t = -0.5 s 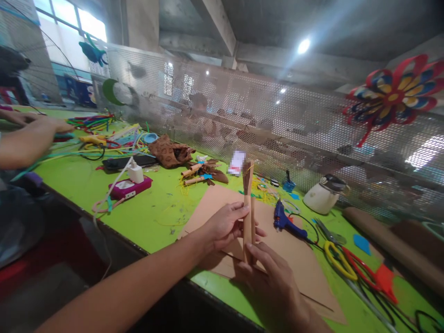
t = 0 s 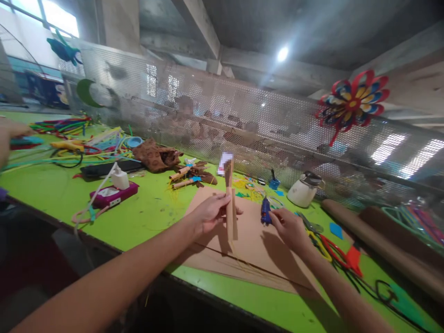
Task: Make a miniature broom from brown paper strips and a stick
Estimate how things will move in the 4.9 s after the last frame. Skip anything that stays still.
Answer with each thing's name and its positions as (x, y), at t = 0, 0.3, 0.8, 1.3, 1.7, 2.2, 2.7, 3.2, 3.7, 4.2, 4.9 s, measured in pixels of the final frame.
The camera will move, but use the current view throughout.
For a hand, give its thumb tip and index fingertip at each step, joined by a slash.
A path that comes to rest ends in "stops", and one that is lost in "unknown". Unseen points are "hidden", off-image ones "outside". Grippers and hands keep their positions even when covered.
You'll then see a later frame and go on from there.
miniature brown paper broom: (230, 203) (233, 201) (228, 206) (235, 216) stops
blue hot glue gun: (266, 213) (267, 213) (282, 206) (279, 212) (281, 216) (281, 216) (283, 216) (280, 220) (281, 219) (279, 219) (280, 226)
left hand: (232, 198)/(233, 202) (236, 196)/(236, 200) (234, 201)/(234, 203) (243, 209)/(244, 213) (245, 211)/(244, 217) (244, 211)/(244, 216) (245, 212)/(242, 219) (246, 209)/(246, 215) (247, 210)/(245, 216) (246, 211)/(244, 217) (243, 207)/(246, 214)
right hand: (271, 219)/(269, 220) (276, 224)/(272, 216) (277, 216)/(274, 214) (276, 220)/(273, 230) (277, 225)/(278, 237) (277, 225)/(280, 239) (278, 226)/(276, 233) (276, 230)/(274, 237) (277, 229)/(274, 232) (274, 230)/(273, 235) (274, 234)/(274, 237)

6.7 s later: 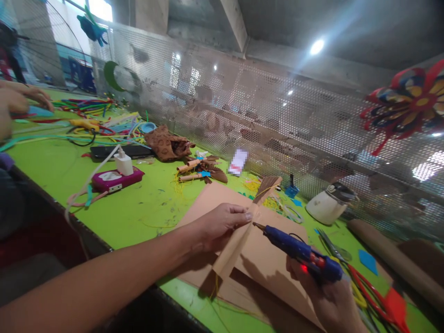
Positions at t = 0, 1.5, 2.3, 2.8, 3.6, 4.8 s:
blue hot glue gun: (303, 253) (300, 246) (293, 261) (296, 259) (292, 279) (292, 281)
left hand: (260, 220)/(258, 225) (257, 223)/(250, 227) (254, 226)/(252, 230) stops
right hand: (294, 262)/(291, 261) (294, 258)/(295, 266) (289, 271)/(287, 275) (291, 270)/(288, 269) (290, 293)/(283, 286) (293, 298)/(283, 292)

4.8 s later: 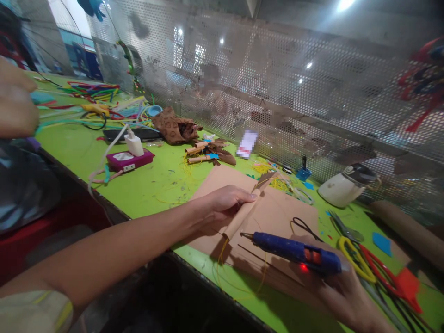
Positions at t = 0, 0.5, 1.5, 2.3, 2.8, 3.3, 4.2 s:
blue hot glue gun: (297, 252) (297, 244) (294, 248) (297, 238) (297, 243) (298, 237) (305, 245)
right hand: (297, 266)/(287, 260) (295, 258)/(299, 266) (292, 264)/(292, 267) (291, 249)/(285, 246) (293, 260)/(286, 249) (292, 251)/(287, 240) (299, 258)/(291, 251)

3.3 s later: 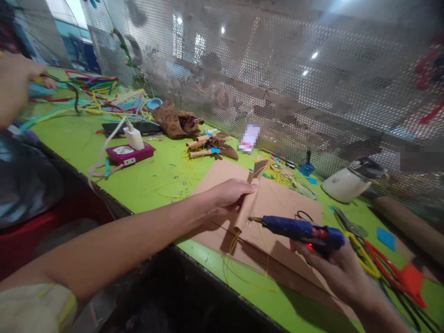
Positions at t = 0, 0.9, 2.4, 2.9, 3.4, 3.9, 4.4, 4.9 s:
blue hot glue gun: (302, 232) (310, 240) (297, 237) (305, 234) (307, 239) (300, 234) (302, 231) (304, 234)
left hand: (262, 189)/(259, 195) (258, 191)/(261, 195) (254, 186)/(259, 190) (253, 186)/(260, 191) (253, 185)/(259, 189) (253, 186)/(260, 190) (259, 190)/(260, 193) (259, 192)/(259, 197)
right hand: (297, 246)/(291, 234) (303, 253)/(294, 245) (291, 249)/(290, 256) (297, 247)/(290, 234) (302, 250)/(295, 240) (293, 245)/(288, 241) (296, 241)/(300, 249) (297, 243)/(306, 255)

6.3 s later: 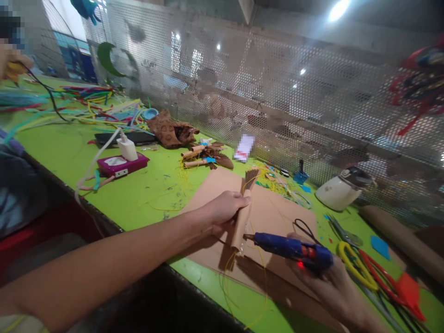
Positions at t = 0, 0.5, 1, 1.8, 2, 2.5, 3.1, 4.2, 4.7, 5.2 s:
miniature brown paper broom: (243, 211) (246, 214) (250, 216) (251, 219) (251, 219) (251, 217) (252, 221) (246, 215) (237, 201) (234, 206)
blue hot glue gun: (293, 250) (299, 235) (306, 229) (304, 228) (307, 224) (306, 227) (304, 218) (297, 214) stops
left hand: (253, 202)/(245, 208) (259, 205)/(251, 210) (266, 207)/(260, 212) (267, 209)/(264, 214) (269, 209)/(268, 215) (267, 206)/(268, 211) (271, 211)/(271, 215) (262, 205)/(255, 208) (247, 191)/(243, 197) (251, 200)/(249, 200)
right hand: (289, 262)/(289, 265) (294, 250)/(293, 249) (299, 239)/(300, 247) (299, 239)/(301, 251) (300, 233)/(300, 244) (300, 237)/(299, 249) (301, 226)/(299, 236) (282, 220)/(277, 222) (243, 233)/(252, 226) (261, 232)/(255, 231)

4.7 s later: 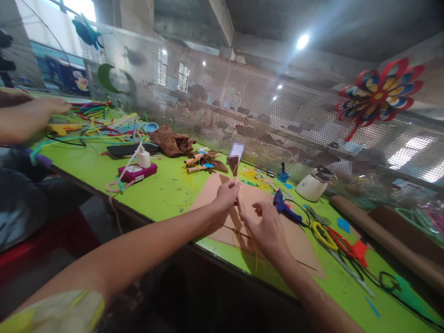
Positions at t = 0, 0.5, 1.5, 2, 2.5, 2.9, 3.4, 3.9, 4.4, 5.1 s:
miniature brown paper broom: (237, 192) (234, 197) (254, 212) (252, 222) (251, 220) (251, 219) (250, 218) (251, 218) (251, 217) (245, 215)
left hand: (243, 185)/(241, 190) (246, 192)/(245, 192) (265, 216)/(268, 218) (258, 225)/(258, 225) (257, 222)/(250, 226) (256, 219)/(249, 223) (256, 221)/(249, 223) (259, 225)/(253, 224) (257, 223)/(257, 222) (256, 224)/(253, 224)
right hand: (243, 213)/(249, 209) (255, 213)/(251, 214) (273, 236)/(276, 241) (271, 237)/(274, 243) (273, 235)/(272, 241) (275, 230)/(274, 239) (275, 233)/(277, 242) (275, 235)/(277, 242) (277, 235)/(271, 231) (257, 236)/(258, 231)

